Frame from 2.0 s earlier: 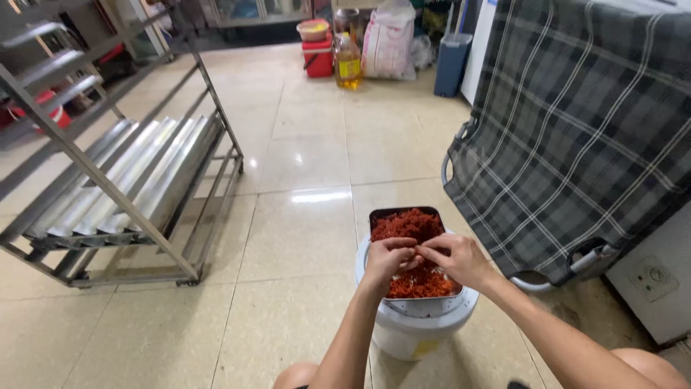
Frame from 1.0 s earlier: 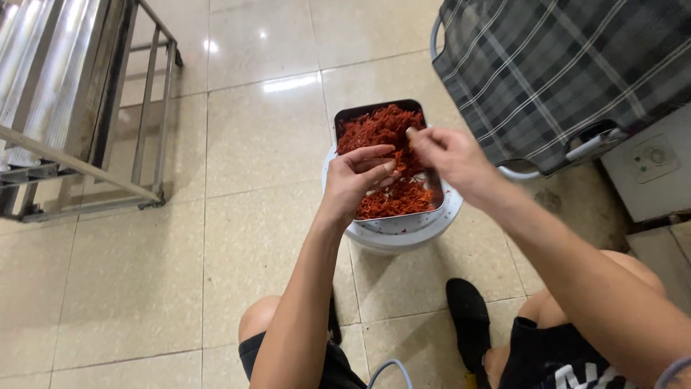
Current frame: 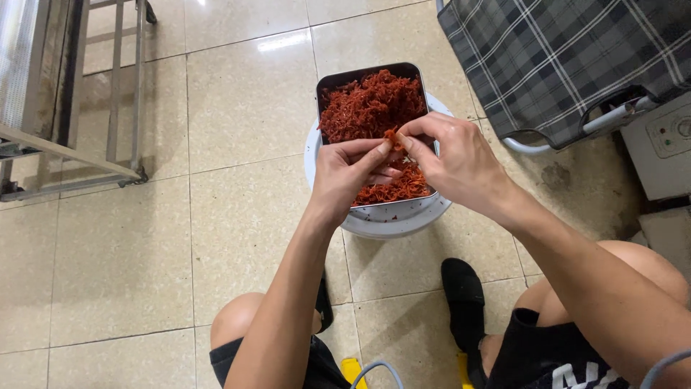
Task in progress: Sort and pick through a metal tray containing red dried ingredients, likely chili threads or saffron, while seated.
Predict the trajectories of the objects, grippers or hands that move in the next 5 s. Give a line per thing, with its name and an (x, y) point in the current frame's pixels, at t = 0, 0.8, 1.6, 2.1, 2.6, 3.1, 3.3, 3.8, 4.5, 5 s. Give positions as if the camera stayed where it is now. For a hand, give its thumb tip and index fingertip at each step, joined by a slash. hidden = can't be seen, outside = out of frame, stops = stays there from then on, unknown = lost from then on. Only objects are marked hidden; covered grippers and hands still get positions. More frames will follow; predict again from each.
small clump of red dried shreds: (393, 138) (387, 129) (386, 126) (393, 132) (379, 125) (386, 128) (388, 131) (390, 125) (391, 127) (403, 125)
left hand: (384, 143)/(393, 142) (376, 135)/(386, 127) (376, 133)/(386, 134) (384, 139)/(394, 131) (360, 130)/(370, 123) (369, 131)/(379, 128) (373, 132)/(382, 132) (383, 137)/(394, 130) (382, 140)/(387, 135) (376, 126)/(375, 140)
right hand: (406, 142)/(402, 138) (405, 131)/(405, 130) (398, 135)/(399, 132) (404, 130)/(403, 130) (416, 126)/(413, 118) (412, 130)/(406, 117) (405, 127)/(403, 115) (404, 130)/(398, 125) (406, 124)/(407, 126) (411, 117)/(409, 116)

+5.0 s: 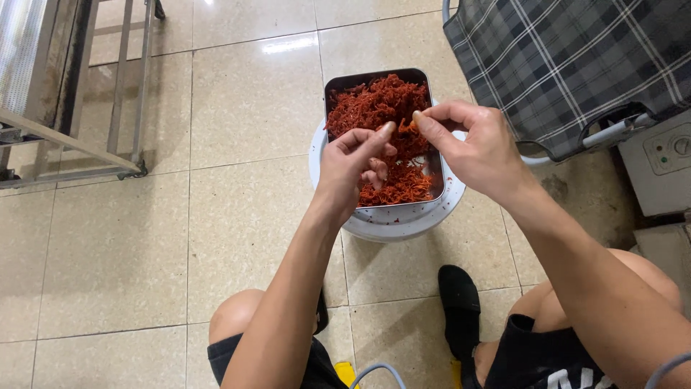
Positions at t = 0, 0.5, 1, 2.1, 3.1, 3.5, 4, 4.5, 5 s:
small clump of red dried shreds: (411, 128) (408, 138) (408, 135) (404, 142) (409, 142) (407, 138) (401, 133) (397, 142) (397, 146)
left hand: (384, 128)/(383, 142) (396, 142)/(403, 129) (399, 144)/(405, 141) (397, 148)/(405, 145) (402, 148)/(411, 150) (400, 143)/(407, 146) (393, 140)/(400, 139) (394, 146)/(402, 146) (398, 151)/(403, 153)
right hand: (420, 120)/(418, 119) (413, 130)/(413, 130) (416, 124)/(411, 140) (409, 137)/(409, 135) (410, 128)/(415, 126) (410, 130)/(410, 127) (409, 129)/(404, 130) (406, 138)/(404, 139) (403, 141)/(405, 145)

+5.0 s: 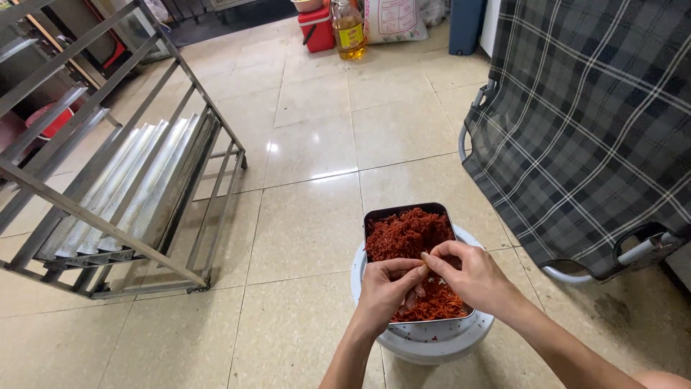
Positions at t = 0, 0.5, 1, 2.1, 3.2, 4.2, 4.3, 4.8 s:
small clump of red dried shreds: (423, 263) (423, 263) (422, 260) (422, 250) hidden (424, 246) stops
left hand: (423, 267)/(429, 268) (422, 265)/(427, 266) (422, 264)/(428, 264) (412, 254)/(419, 252) (394, 246)/(405, 231) (416, 251)/(426, 255) (418, 254)/(427, 256) (418, 257)/(424, 251)
right hand: (427, 258)/(431, 261) (427, 257)/(430, 263) (427, 256)/(430, 262) (429, 244)/(423, 249) (428, 257)/(427, 256) (431, 241)/(432, 242) (433, 240)/(432, 242) (426, 245)/(428, 245)

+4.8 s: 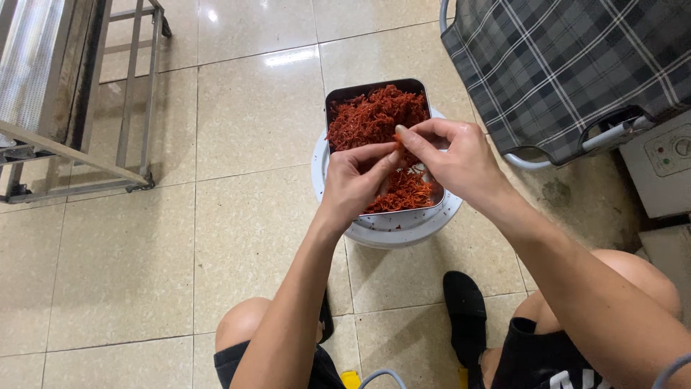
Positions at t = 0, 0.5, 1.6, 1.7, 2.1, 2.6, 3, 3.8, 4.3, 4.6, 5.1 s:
left hand: (392, 153)/(398, 145) (397, 153)/(400, 143) (387, 143)/(394, 143) (388, 141)/(396, 150) (382, 137)/(386, 145) (373, 134)/(377, 142) (384, 143)/(377, 136) (392, 150)/(399, 146) stops
right hand: (403, 136)/(404, 137) (404, 140)/(401, 143) (416, 130)/(408, 134) (413, 133)/(405, 137) (405, 145)/(400, 152) (411, 140)/(406, 143) (413, 135)/(409, 140) (402, 143)/(403, 143) (401, 141)/(404, 147) (401, 141)/(401, 142) (398, 147)/(400, 149)

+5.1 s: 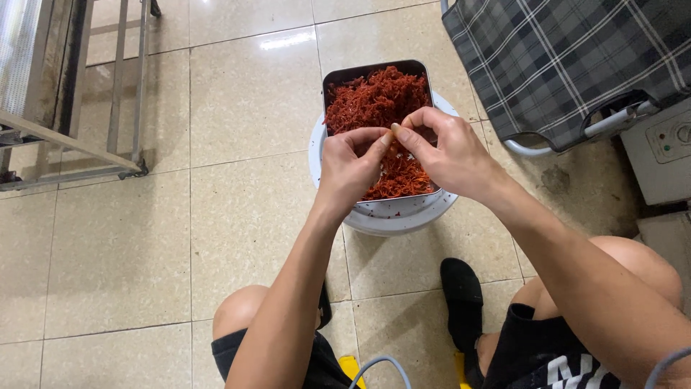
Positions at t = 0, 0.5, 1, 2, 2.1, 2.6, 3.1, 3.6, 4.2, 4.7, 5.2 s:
left hand: (392, 134)/(396, 135) (385, 135)/(391, 131) (391, 141)/(399, 127) (388, 139)/(386, 104) (389, 139)/(387, 105) (384, 142)/(386, 112) (398, 151)/(385, 133) (343, 107)/(382, 106) (376, 124)/(387, 107) (391, 133)/(396, 123) (389, 130)/(397, 122)
right hand: (399, 131)/(401, 134) (411, 132)/(406, 125) (417, 128)/(413, 116) (415, 126)/(411, 119) (411, 127)/(407, 118) (417, 116)/(418, 116) (415, 137)/(410, 127) (393, 155)/(391, 151) (406, 140)/(404, 131) (409, 133)/(407, 128) (404, 136)/(400, 135)

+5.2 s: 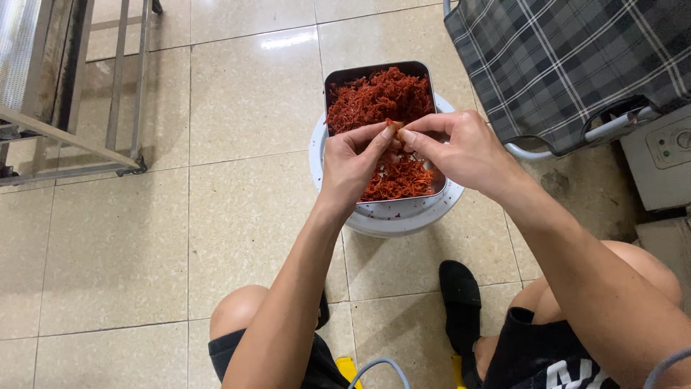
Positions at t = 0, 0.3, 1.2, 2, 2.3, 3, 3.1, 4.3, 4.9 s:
small clump of red dried shreds: (394, 129) (393, 129) hidden hidden (424, 111) (390, 136) (393, 138) hidden hidden

